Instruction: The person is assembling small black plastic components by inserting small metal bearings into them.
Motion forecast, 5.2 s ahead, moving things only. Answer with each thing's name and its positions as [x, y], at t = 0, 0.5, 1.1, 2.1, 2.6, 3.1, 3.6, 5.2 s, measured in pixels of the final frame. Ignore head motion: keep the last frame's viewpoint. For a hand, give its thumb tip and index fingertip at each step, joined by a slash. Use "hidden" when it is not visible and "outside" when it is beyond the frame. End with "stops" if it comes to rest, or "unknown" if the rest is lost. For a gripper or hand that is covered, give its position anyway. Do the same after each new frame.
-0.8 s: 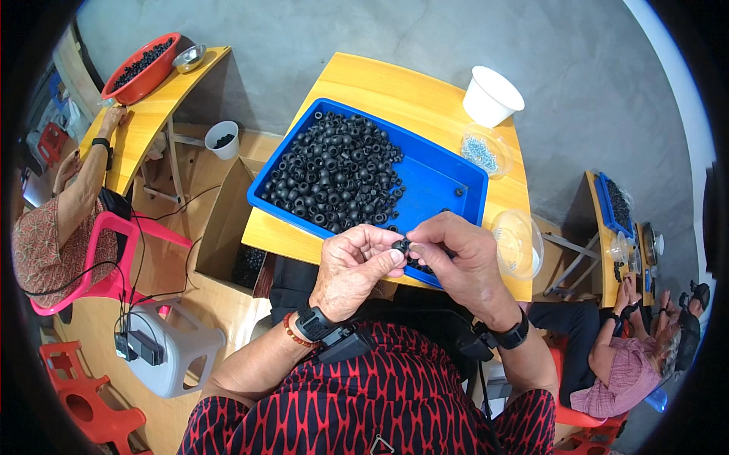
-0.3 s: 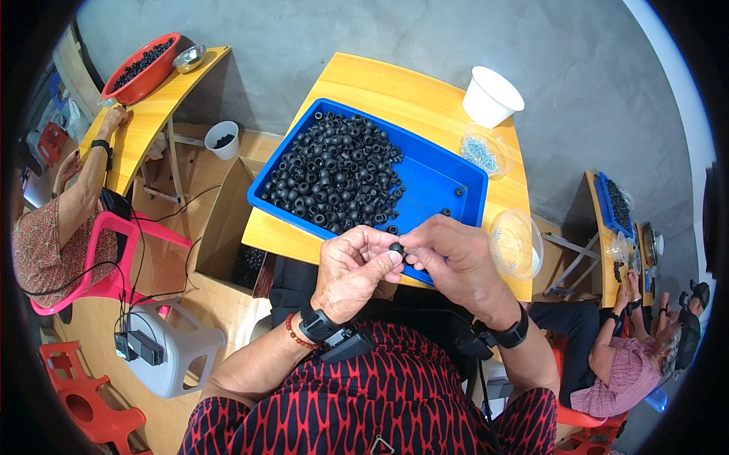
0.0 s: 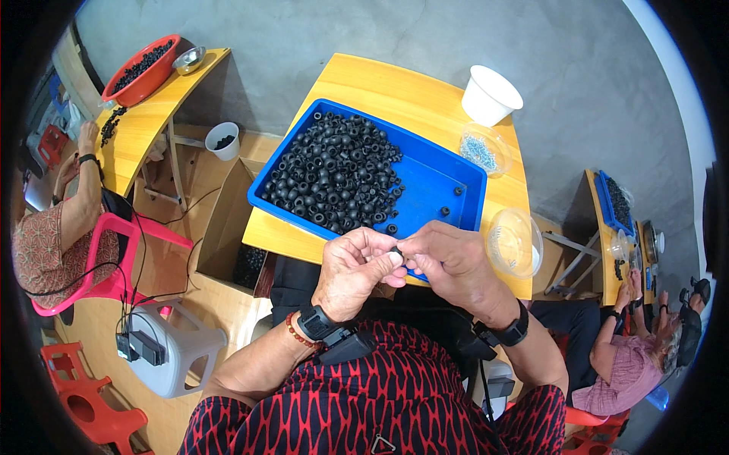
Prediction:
right hand: [420, 252]/[407, 247] [418, 269]/[408, 251] [411, 269]/[405, 243] [406, 268]/[407, 234] [396, 268]/[399, 232] [394, 265]/[391, 231] [398, 266]/[395, 230] [399, 251]/[393, 250]

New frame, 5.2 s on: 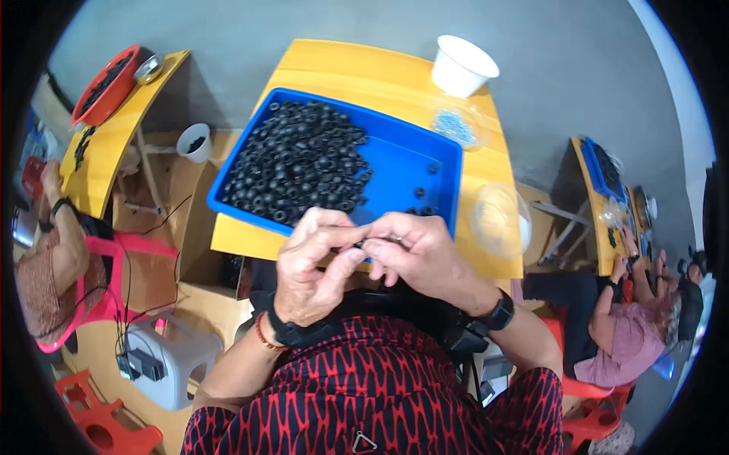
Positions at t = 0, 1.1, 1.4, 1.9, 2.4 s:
small black plastic component: [360, 243] hidden hidden [342, 234] [366, 243]
small metal bearing: hidden hidden hidden [498, 211] [436, 233]
left hand: [362, 252]/[363, 229] [342, 236]/[338, 231] [342, 236]/[339, 229] [344, 236]/[341, 226] [364, 253]/[360, 233]
right hand: [368, 243]/[362, 242] [509, 223]/[506, 218] [503, 232]/[500, 227] [502, 216]/[502, 214] [446, 237]/[445, 228]

